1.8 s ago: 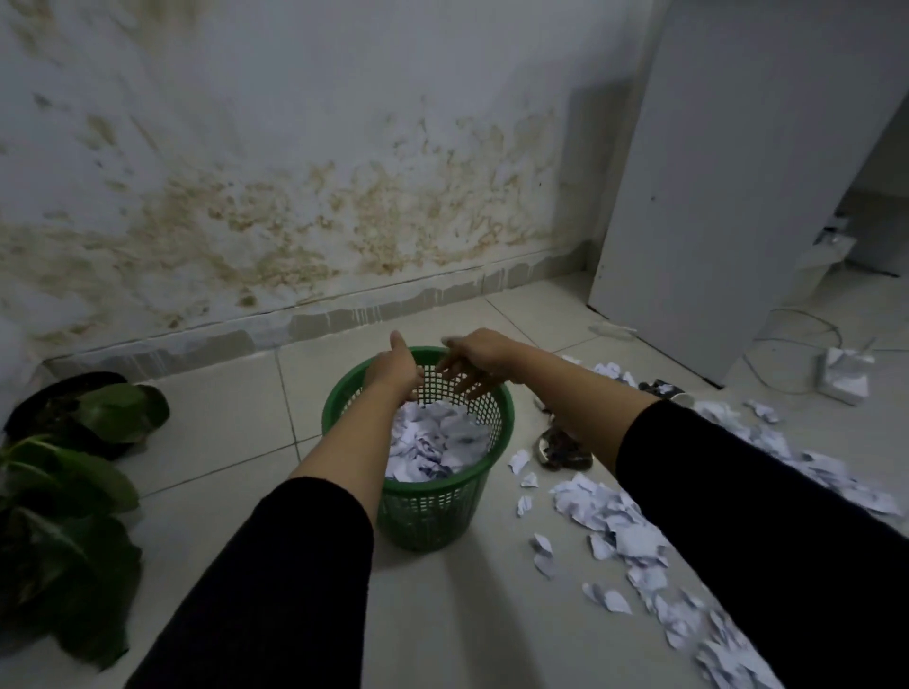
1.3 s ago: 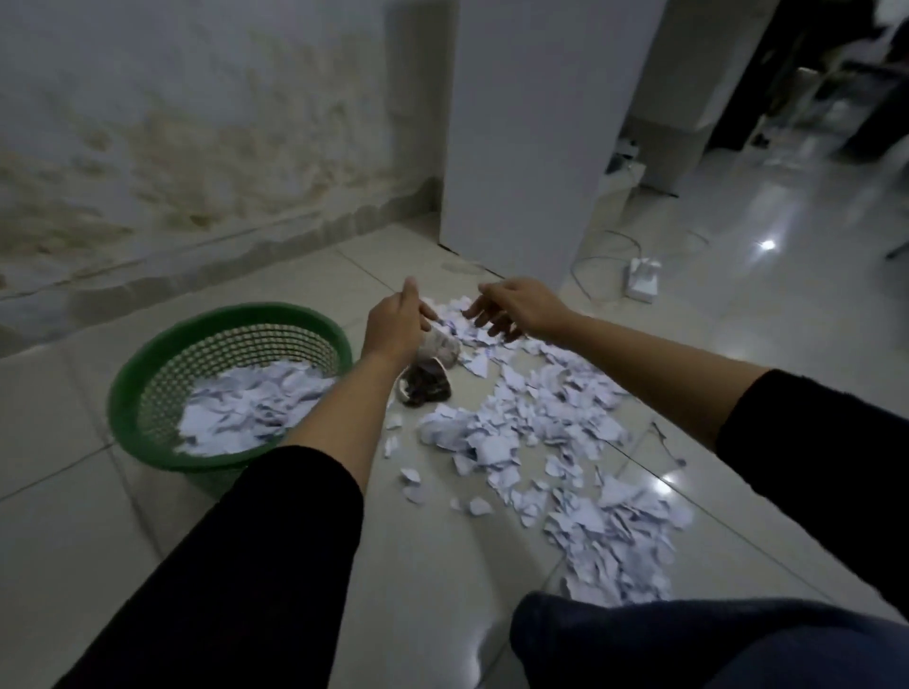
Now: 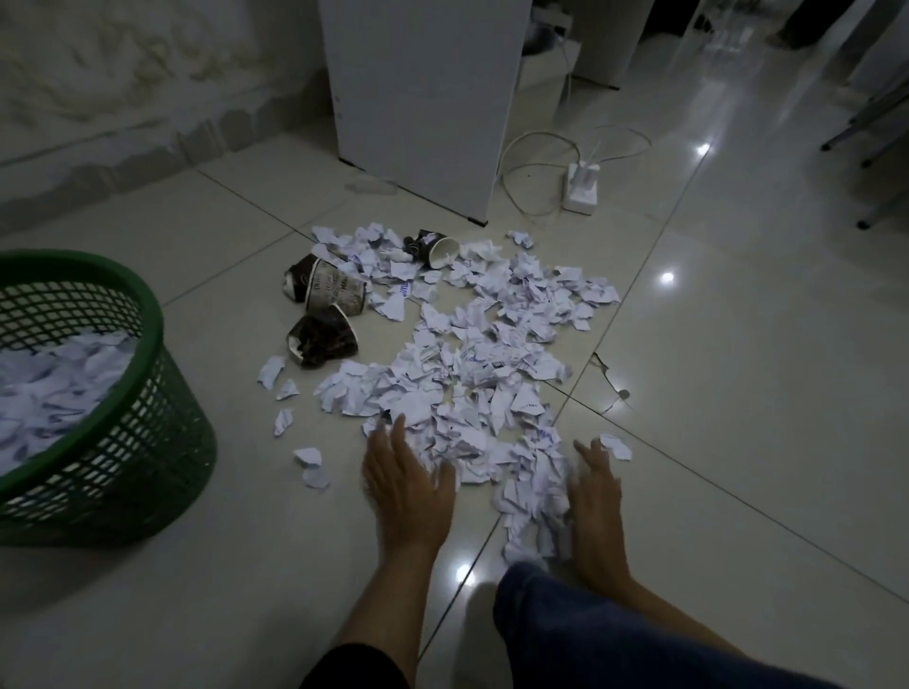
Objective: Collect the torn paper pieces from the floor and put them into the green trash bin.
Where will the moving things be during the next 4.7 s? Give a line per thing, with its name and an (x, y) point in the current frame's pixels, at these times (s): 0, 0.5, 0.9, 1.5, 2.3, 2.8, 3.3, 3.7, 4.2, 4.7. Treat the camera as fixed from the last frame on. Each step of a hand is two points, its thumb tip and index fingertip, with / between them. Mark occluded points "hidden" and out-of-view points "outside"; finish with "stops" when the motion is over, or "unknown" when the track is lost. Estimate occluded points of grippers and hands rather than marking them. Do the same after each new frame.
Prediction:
bunch of torn white paper: (490, 448) (482, 438) (500, 446) (486, 423) (465, 417) (477, 398) (472, 325) (301, 88) outside (25, 388)
left hand: (446, 462)/(401, 416) (405, 467)/(342, 446) (528, 543)/(452, 466) (468, 449)/(407, 420) (454, 411)/(427, 391) (457, 372)/(471, 373) (431, 303)/(457, 338) (252, 74)/(296, 117) outside outside
right hand: (559, 480)/(574, 443) (535, 441)/(537, 407) (540, 469)/(551, 436) (536, 417)/(539, 392) (472, 411)/(464, 393) (485, 380)/(471, 402) (480, 297)/(485, 348) (310, 33)/(319, 128) outside outside

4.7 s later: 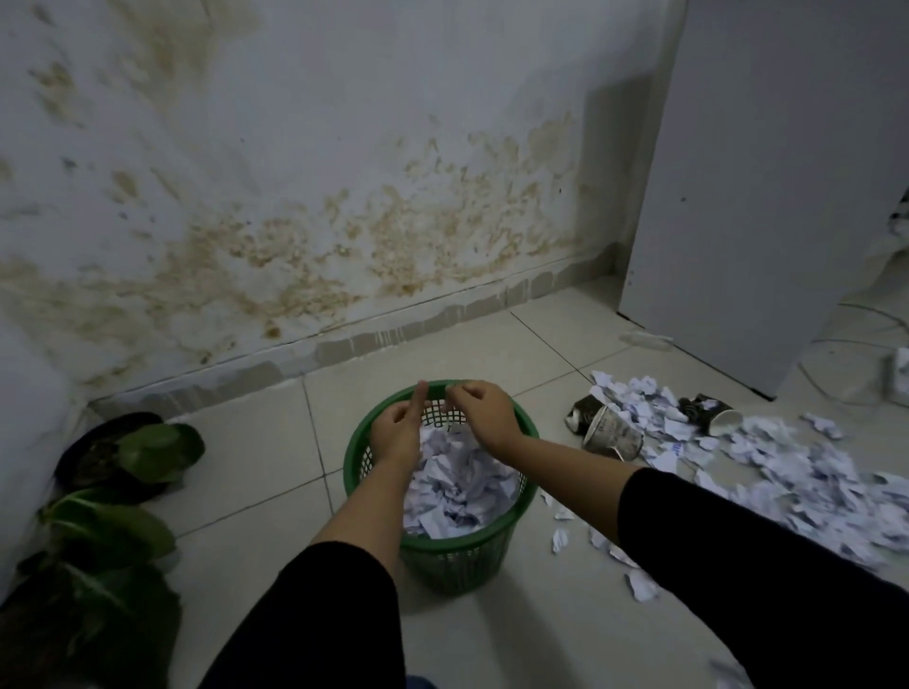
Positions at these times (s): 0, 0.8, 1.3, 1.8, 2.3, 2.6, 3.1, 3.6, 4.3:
bunch of torn white paper: hidden hidden (735, 559) (735, 559) (760, 564) (760, 565) (719, 554) (753, 552) (726, 541)
left hand: (422, 380)/(431, 411) (474, 346)/(491, 350) (716, 594)/(719, 614) outside (712, 601)/(722, 601) (663, 548)/(665, 549) (602, 519)/(577, 506) (723, 541)/(664, 503) (717, 525)/(694, 509)
right hand: (452, 391)/(448, 414) (535, 347)/(518, 356) (770, 507)/(757, 516) outside (822, 594)/(799, 609) (872, 588)/(855, 583) (814, 553)/(804, 529) (782, 523)/(780, 496) (737, 533)/(709, 520)

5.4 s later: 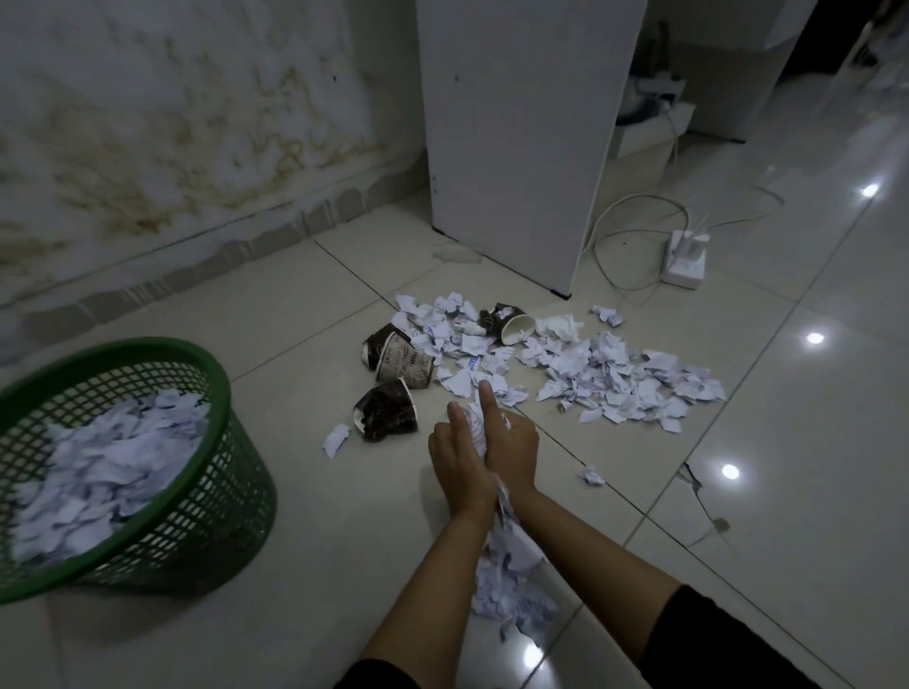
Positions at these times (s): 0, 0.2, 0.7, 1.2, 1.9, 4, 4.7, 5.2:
bunch of torn white paper: (479, 429) (472, 378) (227, 193) (78, 374) (73, 411) (116, 455) (62, 461) (110, 477)
left hand: (455, 405)/(476, 411) (439, 344)/(455, 341) (119, 140)/(209, 186) outside/(62, 346) outside/(35, 369) (2, 392)/(128, 443) (18, 394)/(85, 487) (37, 382)/(128, 456)
right hand: (482, 386)/(500, 439) (491, 330)/(492, 388) (234, 115)/(224, 191) (74, 296)/(76, 355) (57, 312)/(100, 357) (121, 360)/(162, 416) (99, 364)/(123, 486) (76, 359)/(144, 467)

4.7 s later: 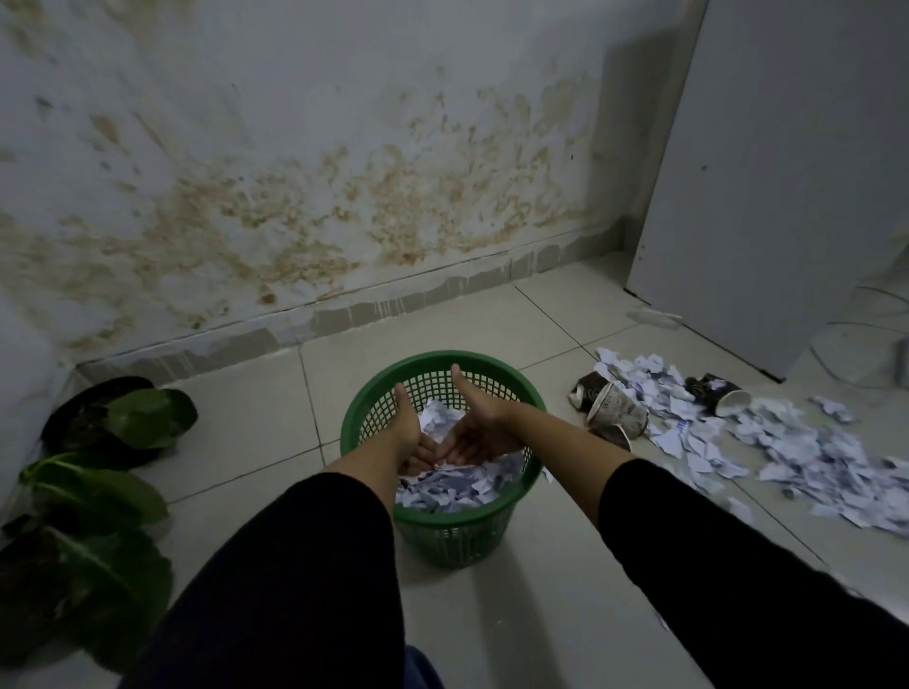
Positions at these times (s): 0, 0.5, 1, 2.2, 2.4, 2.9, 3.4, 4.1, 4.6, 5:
bunch of torn white paper: (440, 433) (471, 454) (471, 454) (471, 454) hidden hidden hidden hidden hidden hidden
bunch of torn white paper: (824, 462) (824, 462) (824, 462) (824, 462) (824, 462) (824, 462) (831, 484) (786, 478) (774, 478) (771, 477)
left hand: (401, 378)/(437, 456) (409, 371)/(434, 439) (496, 311)/(525, 366) (715, 504)/(732, 546) (729, 455)/(756, 502) (793, 417)/(824, 466) (773, 425)/(770, 444) (763, 439)/(759, 434) (780, 448)/(755, 436) (764, 445)/(751, 434)
right hand: (450, 367)/(445, 462) (441, 361)/(447, 451) (566, 297)/(556, 348) (784, 553)/(764, 564) (834, 523)/(809, 535) (893, 459)/(877, 485) outside (888, 458)/(866, 454) (827, 420)/(835, 393) (856, 439)/(821, 451)

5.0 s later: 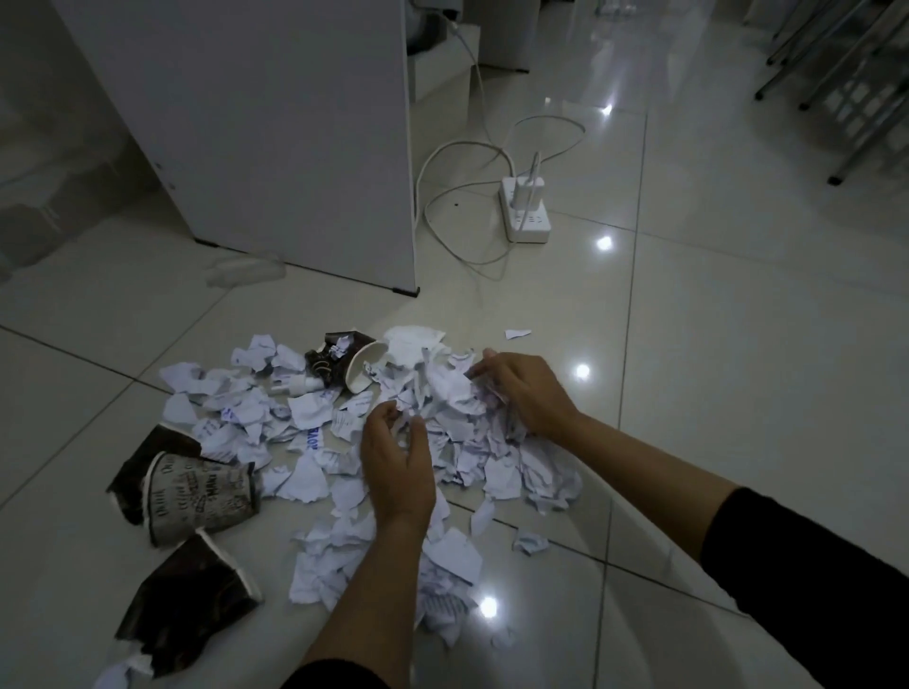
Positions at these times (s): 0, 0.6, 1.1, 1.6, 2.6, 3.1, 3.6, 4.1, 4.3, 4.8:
bunch of torn white paper: (454, 405) (479, 416) (467, 419) (457, 414) (319, 457) hidden hidden hidden hidden hidden
left hand: (413, 415)/(398, 403) (451, 388)/(434, 367) (451, 385)/(455, 381) (428, 394)/(458, 395) (224, 449)/(327, 454) unknown
right hand: (490, 352)/(471, 377) (515, 377)/(506, 352) (480, 384)/(460, 385) (471, 380)/(468, 416) (300, 395)/(350, 474) unknown

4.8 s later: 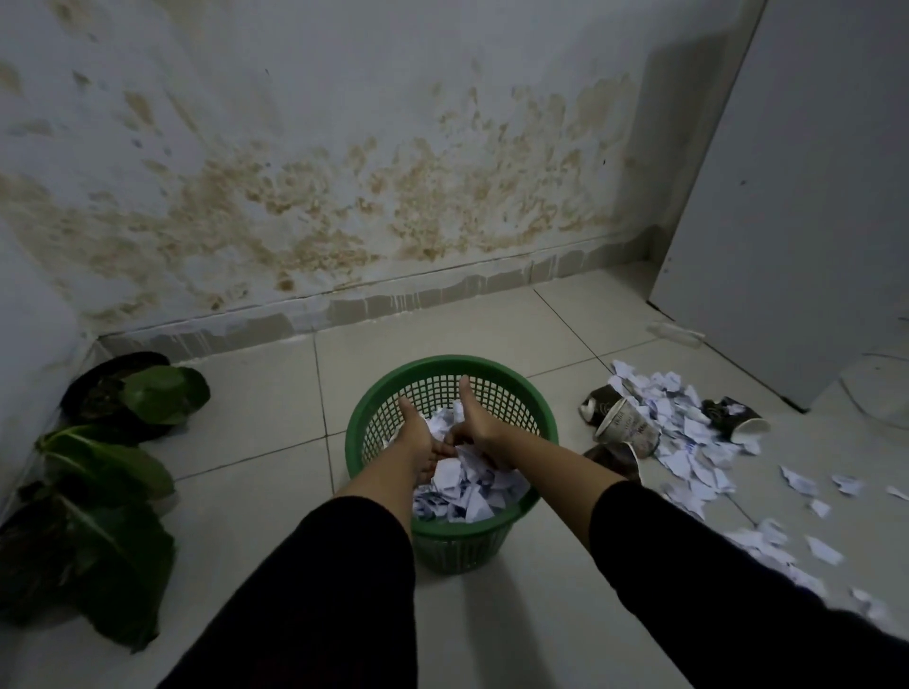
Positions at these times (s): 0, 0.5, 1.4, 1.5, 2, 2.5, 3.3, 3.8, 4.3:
bunch of torn white paper: (454, 466) (450, 462) (433, 456) stops
small heap of torn white paper: hidden hidden (747, 568) (747, 568) (747, 568) (727, 562) (700, 559) (688, 578) (688, 578)
left hand: (412, 393)/(461, 457) (427, 398)/(448, 456) (478, 326)/(497, 348) (516, 312)/(538, 337) (690, 463)/(684, 477) (675, 593)/(627, 557) (711, 539)/(668, 502) (674, 515)/(653, 501) (677, 519)/(661, 498)
right hand: (459, 379)/(446, 447) (433, 393)/(452, 427) (529, 320)/(519, 346) (584, 315)/(569, 338) (863, 527)/(845, 525) (805, 575)/(813, 548) (789, 511)/(788, 494) (695, 408)/(696, 398) (709, 389)/(717, 389)

